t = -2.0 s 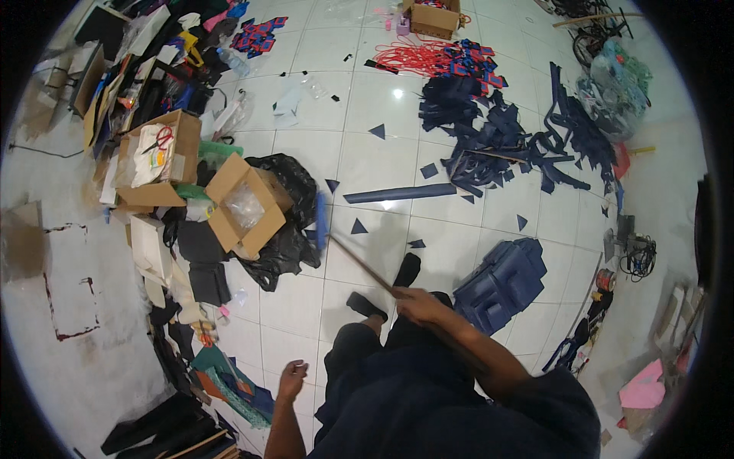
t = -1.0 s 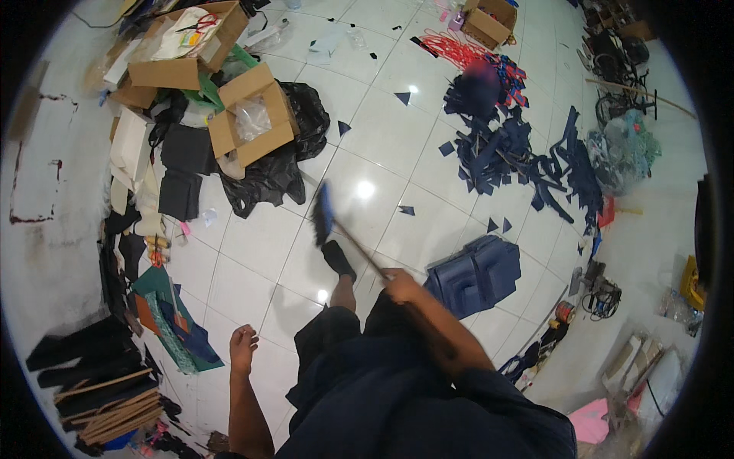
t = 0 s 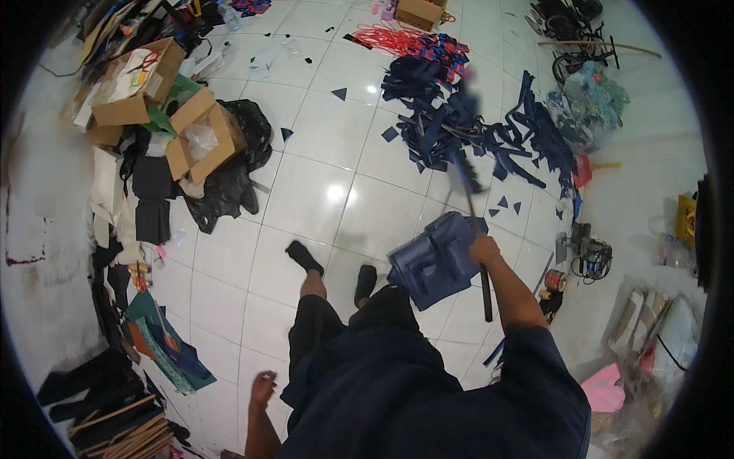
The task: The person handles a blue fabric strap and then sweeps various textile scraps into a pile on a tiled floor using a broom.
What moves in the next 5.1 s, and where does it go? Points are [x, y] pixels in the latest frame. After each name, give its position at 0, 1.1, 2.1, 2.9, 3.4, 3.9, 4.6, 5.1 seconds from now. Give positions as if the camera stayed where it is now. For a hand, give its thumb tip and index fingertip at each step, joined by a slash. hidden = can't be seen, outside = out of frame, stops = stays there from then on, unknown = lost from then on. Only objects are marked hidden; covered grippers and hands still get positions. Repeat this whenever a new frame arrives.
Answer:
broom with blue head and brown handle: [474, 224] [372, 180] [402, 79] [456, 133] [334, 41] [354, 46] [370, 85] [376, 31]
pile of navy fabric scraps: [442, 126] [450, 94] [428, 43] [456, 106] [457, 115] stops
left hand: [271, 375]/[270, 372] [240, 125]/[240, 124] [221, 118]/[221, 126] [227, 162]/[224, 170] [216, 158]/[214, 166] [159, 101]/[161, 104] [188, 49]/[188, 52] [221, 46]/[221, 51]
right hand: [475, 247]/[478, 237] [351, 218]/[363, 208] [409, 93]/[412, 95] [461, 145]/[463, 147] [353, 57]/[357, 59] [354, 51]/[355, 57] [358, 97]/[362, 103] [371, 43]/[373, 49]

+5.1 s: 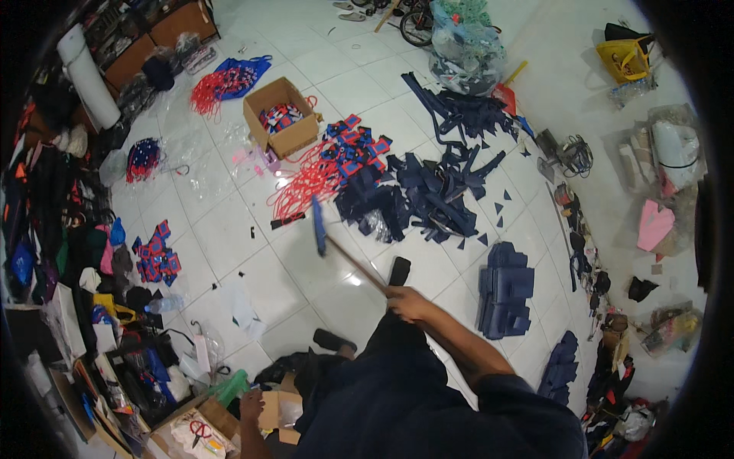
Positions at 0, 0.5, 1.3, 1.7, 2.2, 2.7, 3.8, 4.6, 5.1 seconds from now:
broom with blue head and brown handle: [367, 273] [471, 219] [471, 192] [381, 214] [403, 219] [472, 211] [479, 111] [443, 270] [493, 183]
pile of navy fabric scraps: [424, 195] [431, 183] [460, 139] [458, 131] [458, 131] [474, 131] [479, 121] [490, 150] [512, 117]
left hand: [258, 391]/[261, 391] [342, 352]/[341, 355] [282, 339]/[283, 343] [251, 288]/[250, 289] [262, 297]/[261, 299] [261, 259]/[258, 261] [343, 284]/[341, 286] [284, 161]/[281, 164] [308, 175]/[307, 180]
right hand: [391, 302]/[386, 293] [487, 243]/[482, 235] [483, 214]/[482, 212] [408, 236]/[402, 235] [431, 250]/[428, 249] [474, 229]/[474, 229] [483, 129]/[486, 128] [430, 295]/[427, 300] [486, 192]/[489, 195]

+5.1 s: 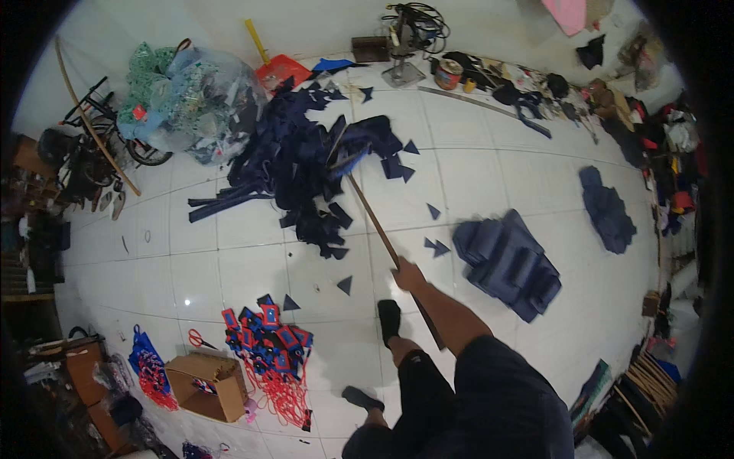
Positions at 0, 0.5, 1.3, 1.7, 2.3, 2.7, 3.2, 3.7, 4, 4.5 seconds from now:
broom with blue head and brown handle: [385, 241] [407, 221] [343, 288] [363, 346] [347, 262] [480, 360] [476, 295] [418, 221] [453, 292] [321, 144]
pile of navy fabric scraps: [304, 149] [287, 125] [268, 160] [289, 129] [289, 129] [289, 129] [289, 129] [316, 115] [307, 109] [307, 109]
left hand: outside outside outside outside outside outside [269, 433]/[268, 431] [252, 360]/[249, 353] [235, 349]/[233, 341] [176, 344]/[178, 341]
right hand: [392, 268]/[398, 261] [422, 259]/[426, 252] [348, 303]/[352, 299] [387, 367]/[390, 352] [379, 290]/[378, 277] [488, 395]/[497, 373] [485, 344]/[490, 326] [425, 248]/[424, 236] [458, 332]/[455, 317] [325, 171]/[333, 160]

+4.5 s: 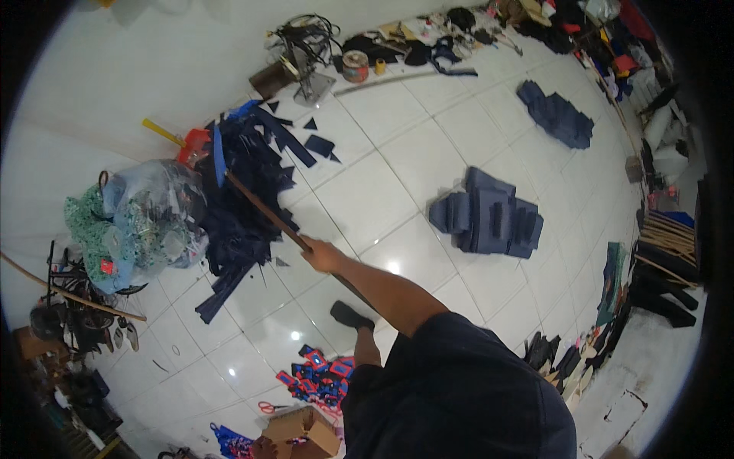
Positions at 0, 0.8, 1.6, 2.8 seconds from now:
broom with blue head and brown handle: [287, 229] [303, 276] [317, 156] [192, 71]
pile of navy fabric scraps: [247, 195] [229, 194] [238, 164] [219, 114]
left hand: [273, 434]/[271, 430] [242, 427]/[240, 420] [234, 372]/[236, 366] [175, 56]/[156, 63]
right hand: [304, 253]/[304, 236] [311, 297]/[310, 291] [333, 187]/[329, 183] [411, 207]/[414, 219]

